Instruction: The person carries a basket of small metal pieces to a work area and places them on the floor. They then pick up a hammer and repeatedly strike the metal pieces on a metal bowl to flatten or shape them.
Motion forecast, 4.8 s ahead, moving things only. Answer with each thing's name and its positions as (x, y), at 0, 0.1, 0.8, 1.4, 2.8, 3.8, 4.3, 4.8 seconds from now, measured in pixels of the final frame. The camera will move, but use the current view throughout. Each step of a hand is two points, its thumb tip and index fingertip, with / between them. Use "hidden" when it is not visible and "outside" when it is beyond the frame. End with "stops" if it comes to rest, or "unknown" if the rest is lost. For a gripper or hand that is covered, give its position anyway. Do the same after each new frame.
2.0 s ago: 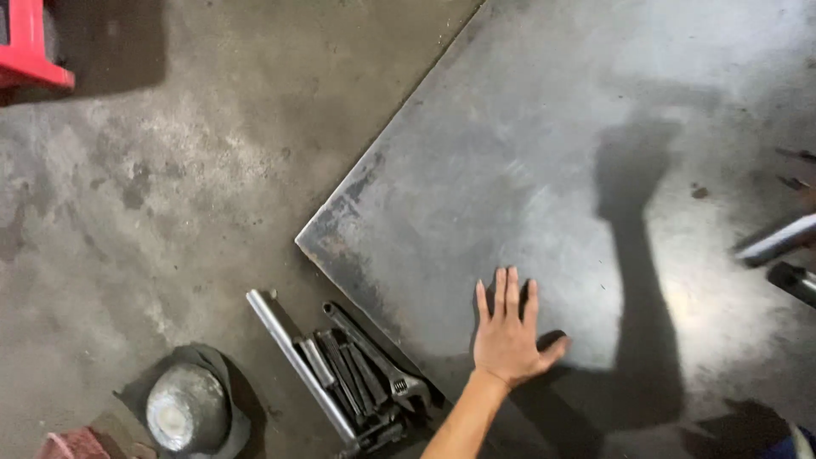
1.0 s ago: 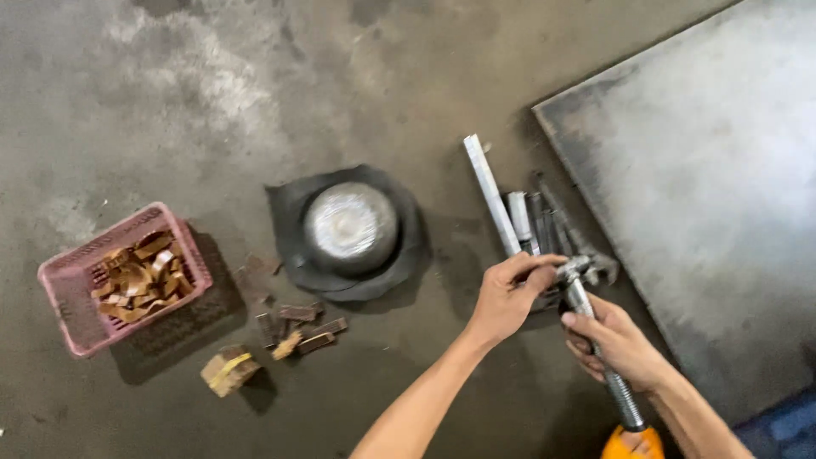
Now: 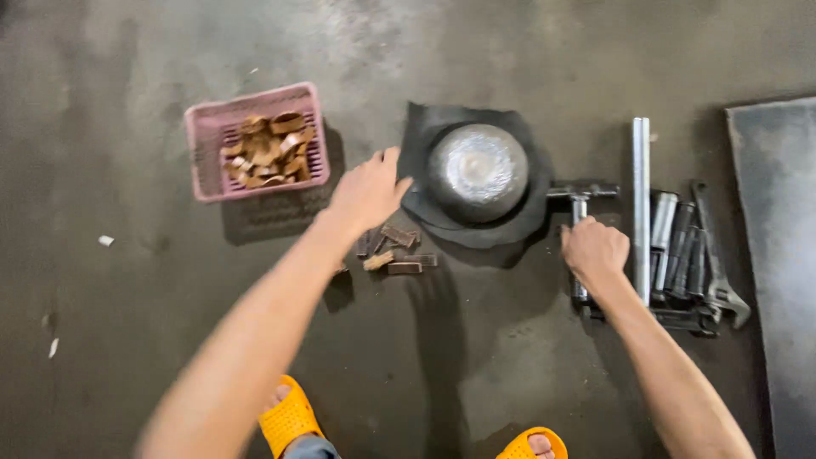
bundle of copper strips: (339, 269) (339, 269) (332, 236) (311, 250) (337, 243) (329, 215) (320, 224) (320, 224)
left hand: (406, 183)/(392, 160) (376, 204)/(368, 182) (335, 260)/(324, 218) (299, 278)/(299, 233) (323, 231)/(329, 228) (317, 214)/(309, 213) (395, 243)/(395, 234) (383, 253)/(394, 242)
right hand: (564, 232)/(590, 237) (573, 235)/(592, 244) (323, 258)/(354, 219) (302, 278)/(312, 231) (356, 227)/(368, 223) (356, 225)/(358, 217) (506, 263)/(511, 253) (562, 246)/(586, 233)

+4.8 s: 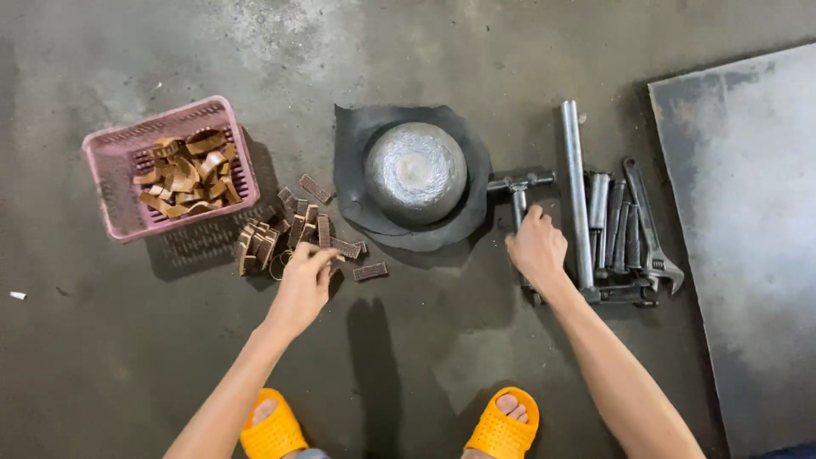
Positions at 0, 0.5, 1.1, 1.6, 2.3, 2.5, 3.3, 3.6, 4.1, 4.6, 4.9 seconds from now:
steel hammer: (522, 219) (512, 221) (513, 171) (482, 197) (482, 197) (482, 197) (482, 197) (482, 197) (461, 203) (360, 182) (370, 184)
domed metal bowl: (416, 173) (416, 173) (416, 173) (418, 173) (417, 156) (419, 179) (410, 184) stops
ribbed copper strip: (331, 263) (413, 176) (367, 176) (374, 187) (342, 188) (333, 180) (381, 211) (396, 191) (399, 186) (393, 189) (393, 183)
left hand: (330, 271)/(341, 258) (410, 180)/(413, 171) (365, 188)/(360, 182) (366, 199)/(366, 197) (337, 203)/(338, 202) (328, 198)/(324, 194) (376, 223)/(370, 216) (388, 201)/(384, 187) (389, 197)/(386, 186) stops
right hand: (514, 236)/(535, 220) (506, 233)/(532, 207) (536, 200)/(550, 165) (459, 141)/(470, 165) (416, 174)/(450, 127) (418, 172)/(397, 130) (458, 220)/(492, 172) (505, 210)/(535, 189) (485, 215)/(487, 206) (412, 213)/(415, 192) (417, 211)/(417, 187)

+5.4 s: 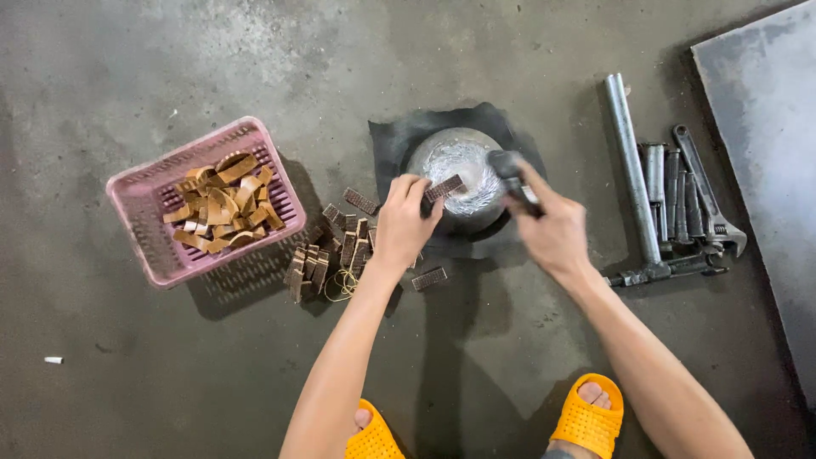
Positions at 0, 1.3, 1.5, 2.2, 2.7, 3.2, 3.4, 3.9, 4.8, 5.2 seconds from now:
steel hammer: (520, 189) (590, 207) stops
left hand: (438, 199)/(429, 186) (524, 416)/(523, 403) (526, 408)/(524, 401) (530, 407)/(529, 395) (532, 409)/(535, 397) (528, 439)/(537, 420) (537, 440)/(540, 429) (520, 433)/(520, 434) (508, 426)/(518, 436) (518, 436)/(523, 441)
right hand: (513, 205)/(521, 162) (546, 405)/(551, 379) (531, 409)/(538, 371) (533, 392)/(540, 367) (551, 400)/(540, 371) (553, 436)/(551, 405) (549, 451)/(552, 420) (536, 453)/(546, 426) (531, 452)/(532, 424) outside/(537, 441)

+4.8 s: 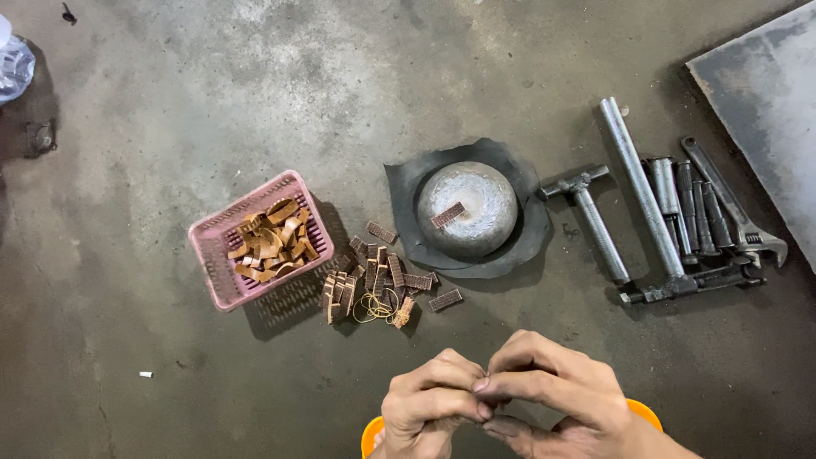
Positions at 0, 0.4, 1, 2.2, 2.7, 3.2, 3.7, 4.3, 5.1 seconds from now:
steel hammer: (593, 218) (593, 218) (593, 218) (593, 218) (593, 218) (593, 218) (525, 221) (492, 211) (521, 222)
left hand: (478, 409)/(484, 415) (479, 411)/(486, 418) (482, 408)/(485, 411) (476, 357)/(486, 337) (483, 363)/(494, 347) (426, 237)/(421, 235) (453, 221)/(444, 209) (453, 220)/(444, 209) (456, 221)/(446, 200)
right hand: (486, 424)/(480, 394) (491, 430)/(482, 408) (489, 425)/(477, 407) (493, 359)/(488, 339) (503, 364)/(500, 353) (574, 221)/(597, 206) (516, 226)/(525, 206) (477, 224)/(485, 215) (519, 224)/(522, 203)

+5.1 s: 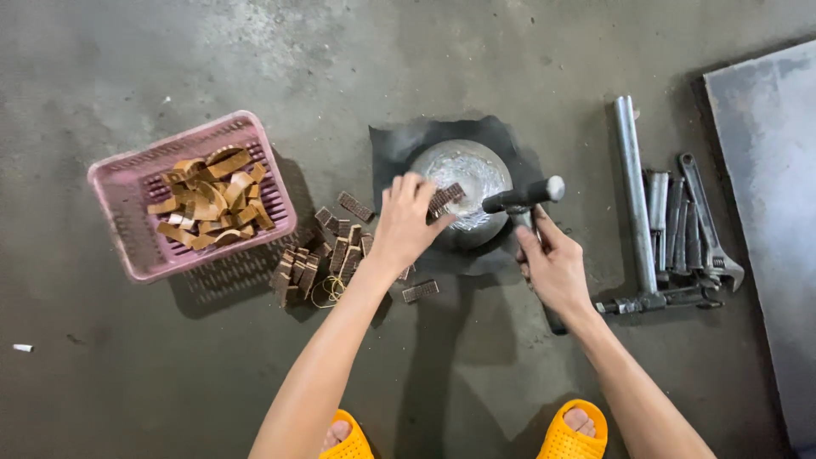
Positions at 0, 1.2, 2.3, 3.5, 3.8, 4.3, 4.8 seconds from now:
steel hammer: (527, 229) (490, 213) (504, 224) (487, 221) (476, 212) (503, 230) (467, 229)
left hand: (447, 213)/(441, 187) (450, 214)/(442, 200) (229, 205)/(200, 189) (449, 216)/(441, 204) (447, 217)/(436, 206) stops
right hand: (523, 230)/(527, 206) (488, 231)/(490, 199) (496, 223)/(507, 196) (481, 229)/(489, 205) (478, 231)/(483, 209) (479, 234)/(488, 227) (479, 240)/(473, 202)

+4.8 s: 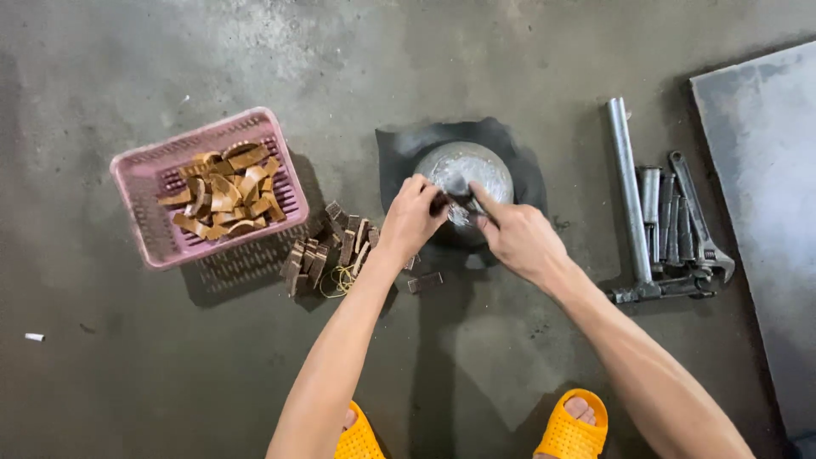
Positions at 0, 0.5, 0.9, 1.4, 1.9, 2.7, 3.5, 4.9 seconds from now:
steel hammer: (472, 203) (496, 192) (512, 195) (502, 203) (483, 189) (501, 198) (517, 205) (495, 216)
ribbed copper strip: (445, 199) (448, 194) (454, 206) (452, 197) (446, 195) (421, 193) hidden (241, 152)
left hand: (448, 207)/(439, 193) (442, 204)/(434, 196) (461, 219)/(451, 204) (442, 209)/(438, 193) (443, 203)/(436, 193) (412, 203)/(407, 197) (232, 186)/(208, 180) (449, 207)/(442, 193)
right hand: (482, 220)/(476, 184) (486, 210)/(493, 198) (505, 207)/(512, 179) (493, 216)/(504, 189) (487, 204)/(485, 175) (493, 215)/(498, 189) (510, 210)/(517, 191) (484, 221)/(488, 201)

